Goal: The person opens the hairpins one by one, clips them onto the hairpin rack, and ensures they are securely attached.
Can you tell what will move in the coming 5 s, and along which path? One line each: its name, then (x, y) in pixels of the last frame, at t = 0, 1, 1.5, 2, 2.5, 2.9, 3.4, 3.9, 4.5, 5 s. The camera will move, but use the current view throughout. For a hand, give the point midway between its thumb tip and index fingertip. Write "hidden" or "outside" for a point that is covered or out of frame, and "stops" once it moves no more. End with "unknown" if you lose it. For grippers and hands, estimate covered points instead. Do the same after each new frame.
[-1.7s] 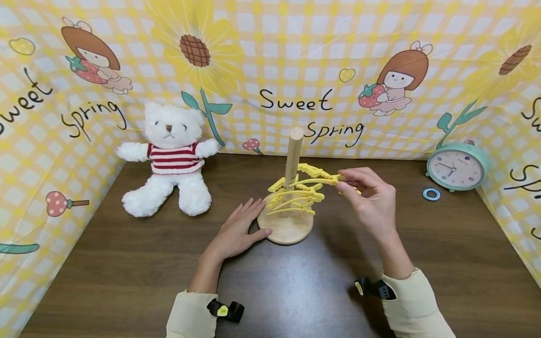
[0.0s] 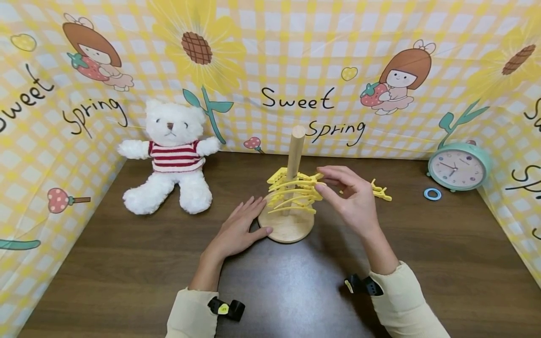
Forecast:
right hand: (309, 179) (332, 181) (345, 180) (359, 176) (374, 174) (377, 179) (373, 185) (371, 189) (372, 191) (372, 186)

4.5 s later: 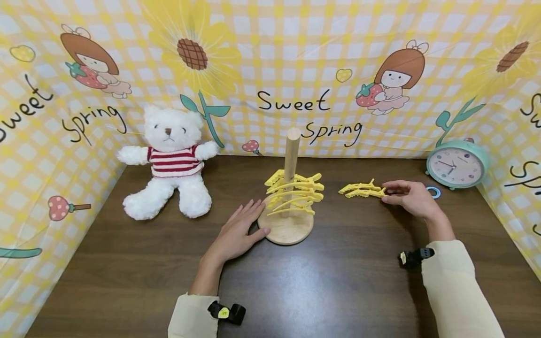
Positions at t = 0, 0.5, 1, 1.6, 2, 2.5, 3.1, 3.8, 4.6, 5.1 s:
yellow hair clip: (367, 192) (367, 188) (362, 183) (357, 176) (347, 177) (342, 167) (342, 151) (320, 156) (297, 163) (295, 167)
right hand: (370, 190) (370, 186) (367, 181) (364, 172) (354, 175) (349, 171) (352, 159) (332, 166) (307, 172) (308, 168)

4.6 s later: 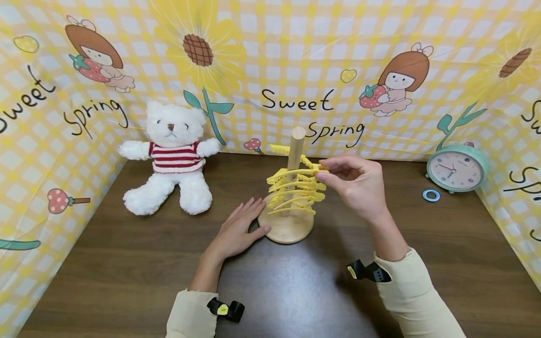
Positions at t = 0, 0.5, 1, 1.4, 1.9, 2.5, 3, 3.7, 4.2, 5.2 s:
right hand: (310, 171) (311, 168) (311, 168) (313, 168) (328, 166) (336, 167) (343, 168) (355, 169) (359, 171) (358, 184)

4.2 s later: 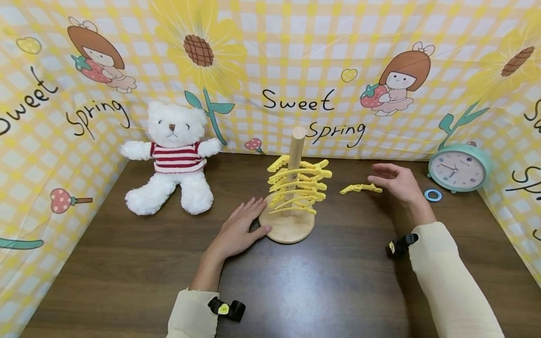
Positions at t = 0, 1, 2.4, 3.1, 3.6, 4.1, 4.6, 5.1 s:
yellow hair clip: (361, 188) (357, 184) (347, 161) (356, 138) (347, 137) hidden (312, 146) (293, 148)
right hand: (360, 171) (359, 183) (350, 168) (358, 149) (350, 147) (339, 149) (319, 153) (309, 157)

